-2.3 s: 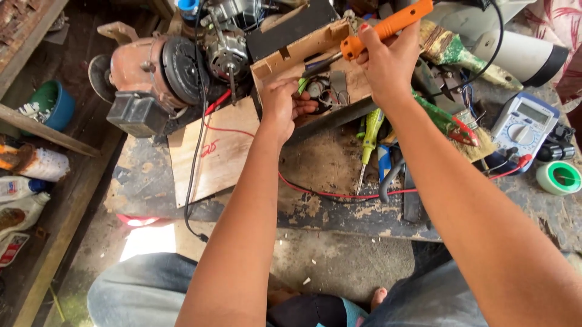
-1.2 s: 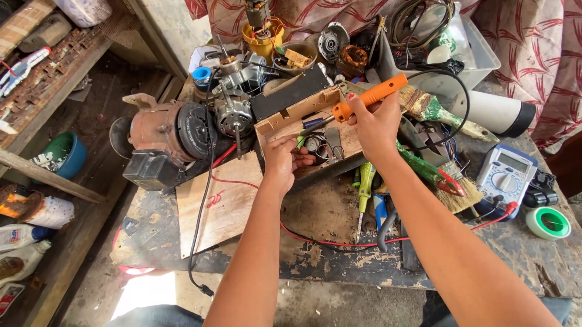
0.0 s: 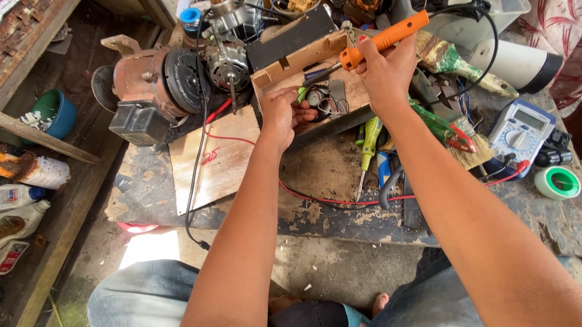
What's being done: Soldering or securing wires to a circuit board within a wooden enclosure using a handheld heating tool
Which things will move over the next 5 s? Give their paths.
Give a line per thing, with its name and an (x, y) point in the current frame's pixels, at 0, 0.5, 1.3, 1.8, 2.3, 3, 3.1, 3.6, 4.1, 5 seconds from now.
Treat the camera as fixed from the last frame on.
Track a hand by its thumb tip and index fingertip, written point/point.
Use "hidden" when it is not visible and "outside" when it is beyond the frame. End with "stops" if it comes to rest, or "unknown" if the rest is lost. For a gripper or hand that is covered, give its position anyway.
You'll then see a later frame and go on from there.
right hand: (364, 36)/(383, 35) (363, 35)/(382, 33) (367, 38)/(408, 17) (367, 43)/(405, 23) (366, 47)/(398, 31) (368, 47)/(398, 28) (367, 48)/(395, 28) (367, 44)/(406, 25) (369, 47)/(390, 33) (362, 37)/(366, 52)

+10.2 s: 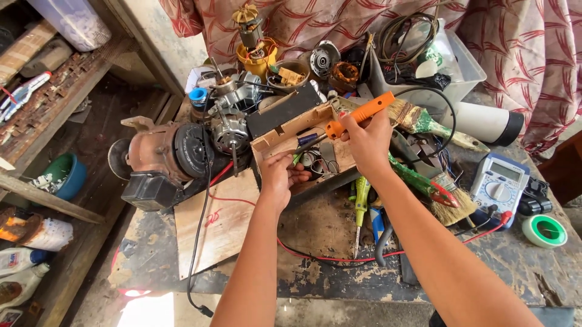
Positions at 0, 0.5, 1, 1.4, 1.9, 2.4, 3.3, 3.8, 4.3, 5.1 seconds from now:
right hand: (346, 117)/(363, 105) (346, 116)/(364, 105) (343, 116)/(358, 108) (348, 118)/(371, 100) (348, 118)/(366, 102) (350, 113)/(364, 104) (345, 115)/(375, 99) (345, 115)/(367, 100) (345, 115)/(363, 102) (347, 118)/(369, 101)

